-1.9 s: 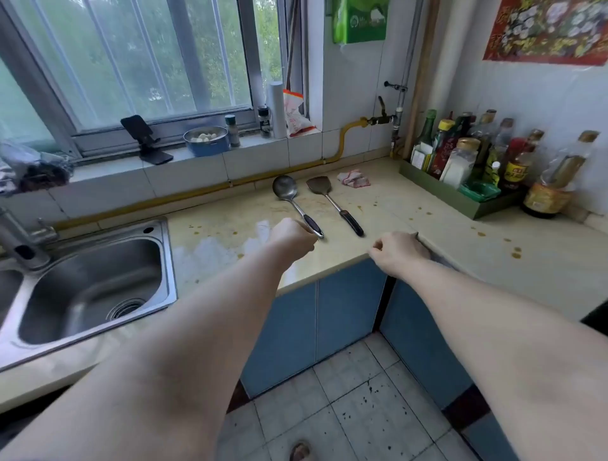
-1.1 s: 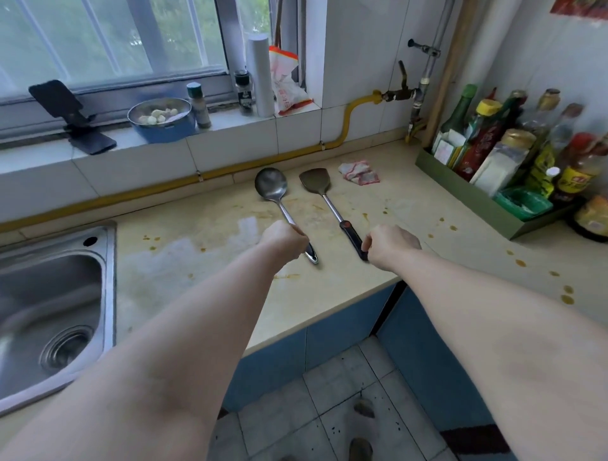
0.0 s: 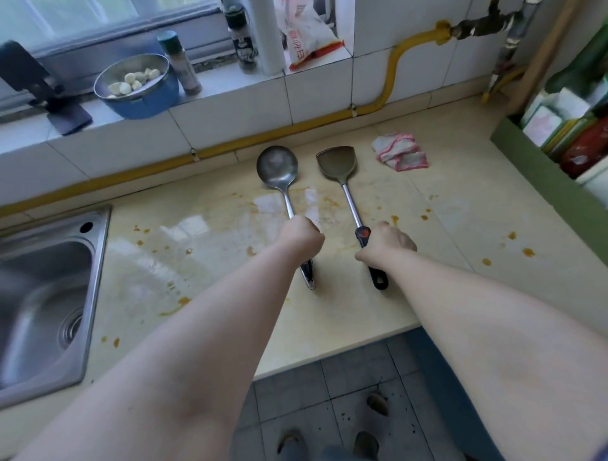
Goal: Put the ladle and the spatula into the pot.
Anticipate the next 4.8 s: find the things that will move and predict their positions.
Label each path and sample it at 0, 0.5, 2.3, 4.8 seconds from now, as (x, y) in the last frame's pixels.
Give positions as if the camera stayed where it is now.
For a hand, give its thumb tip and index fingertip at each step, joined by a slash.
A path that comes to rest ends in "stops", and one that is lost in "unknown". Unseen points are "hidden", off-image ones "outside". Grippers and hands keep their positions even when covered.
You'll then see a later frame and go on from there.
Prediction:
steel ladle: (290, 210) (290, 209) (303, 192) hidden
metal spatula with black handle: (353, 211) (360, 185) (390, 191) hidden
left hand: (312, 238)/(317, 237) (293, 239)/(293, 238) (318, 229)/(316, 230) unknown
right hand: (365, 252)/(379, 236) (375, 216)/(385, 208) (399, 238)/(406, 223) unknown

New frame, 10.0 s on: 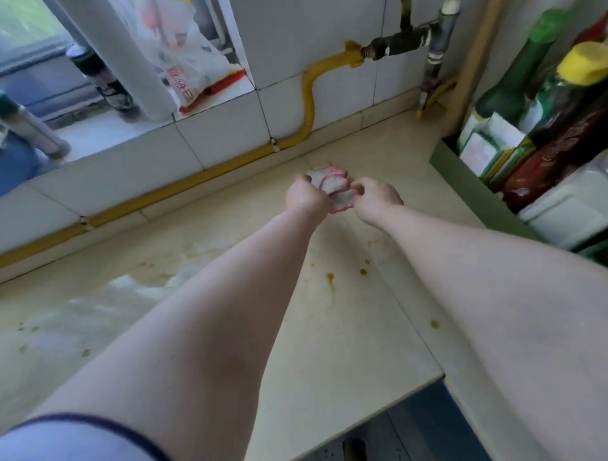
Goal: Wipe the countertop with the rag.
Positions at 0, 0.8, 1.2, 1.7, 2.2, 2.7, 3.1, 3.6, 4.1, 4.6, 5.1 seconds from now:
white rag with pink edging: (333, 188) (293, 205) (165, 295) outside outside outside outside (32, 389) (40, 319) (109, 348) (89, 395)
left hand: (318, 190)/(307, 180) (263, 183)/(277, 176) (98, 271)/(116, 276) outside outside outside outside (30, 389)/outside (40, 318)/(29, 290) (107, 355)/(98, 317) (90, 405)/(70, 366)
right hand: (356, 194)/(351, 184) (302, 199)/(302, 165) (173, 286)/(173, 287) (47, 451)/(39, 450) outside outside outside (42, 359)/(29, 368) (79, 314)/(69, 321) (113, 338)/(105, 342) (148, 404)/(129, 397)

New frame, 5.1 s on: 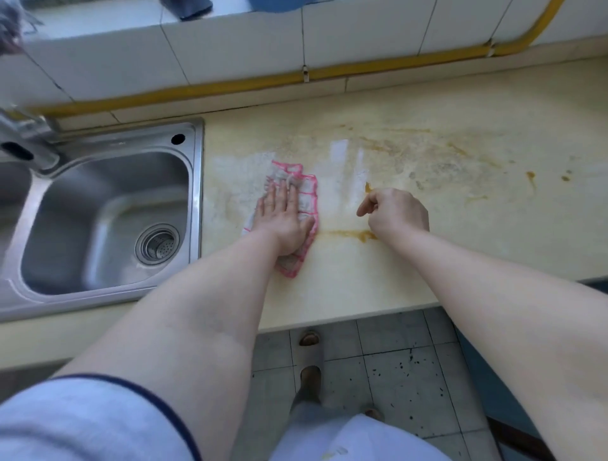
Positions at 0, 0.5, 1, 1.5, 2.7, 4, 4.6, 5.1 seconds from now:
white rag with pink edging: (288, 215) (294, 244) (396, 244) (391, 273) (351, 239) (380, 150) (477, 172) (387, 193)
left hand: (310, 214)/(290, 182) (319, 240)/(297, 210) (427, 252)/(411, 211) (413, 291)/(413, 251) (289, 190)/(307, 169) (324, 126)/(340, 112) (368, 136)/(383, 121) (306, 160)/(321, 141)
right hand: (388, 214)/(360, 209) (426, 235)/(396, 232) (502, 258)/(468, 250) (443, 263)/(421, 246) (329, 232)/(338, 194) (366, 136)/(383, 114) (463, 154)/(487, 136) (363, 177)/(388, 153)

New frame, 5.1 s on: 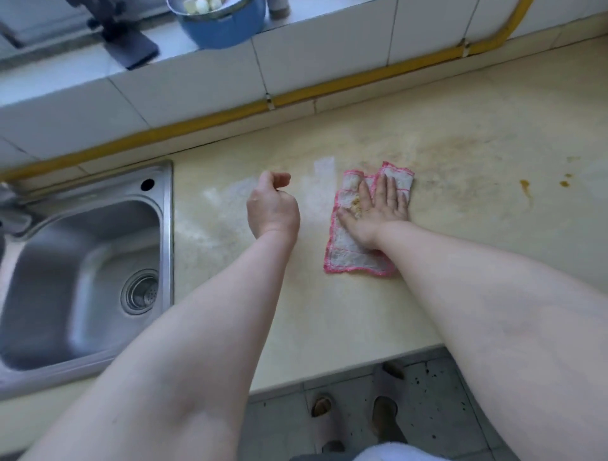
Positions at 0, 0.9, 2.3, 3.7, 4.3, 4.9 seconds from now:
white rag with pink edging: (367, 221) (356, 275) (469, 250) (588, 187) (388, 159) (431, 102)
left hand: (271, 200)/(286, 177) (294, 224)/(312, 201) (402, 213)/(417, 190) outside (424, 164)/(392, 136) (472, 104)/(438, 84)
right hand: (338, 208)/(364, 177) (336, 268)/(350, 228) (503, 230)/(533, 210) outside (533, 159)/(507, 150) (602, 129)/(592, 129)

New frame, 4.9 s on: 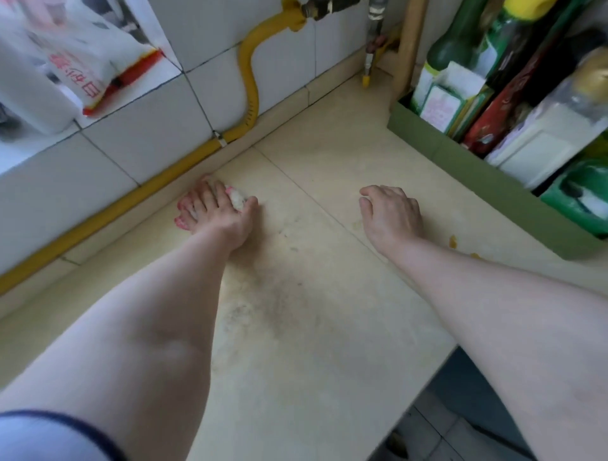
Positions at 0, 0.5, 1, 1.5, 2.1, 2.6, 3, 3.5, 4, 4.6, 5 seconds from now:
white rag with pink edging: (213, 205) (287, 177) (363, 211) (481, 271) (390, 307) (326, 265) (304, 184) (311, 123) (362, 132) (434, 203) (535, 286)
left hand: (252, 196)/(215, 180) (319, 183)/(303, 153) (397, 227)/(384, 190) (526, 301)/(510, 254) (427, 320)/(399, 276) (367, 271)/(333, 238) (339, 189)/(312, 160) (343, 121)/(320, 101) (390, 145)/(381, 119) (464, 226)/(456, 187) (576, 314)/(566, 265)
right hand: (365, 197)/(362, 191) (430, 208)/(411, 182) (480, 230)/(463, 199) (594, 281)/(565, 247) (547, 301)/(503, 272) (478, 255)/(444, 233) (416, 188)/(402, 177) (430, 180)/(412, 169) (454, 189)/(430, 177) (577, 265)/(543, 263) outside

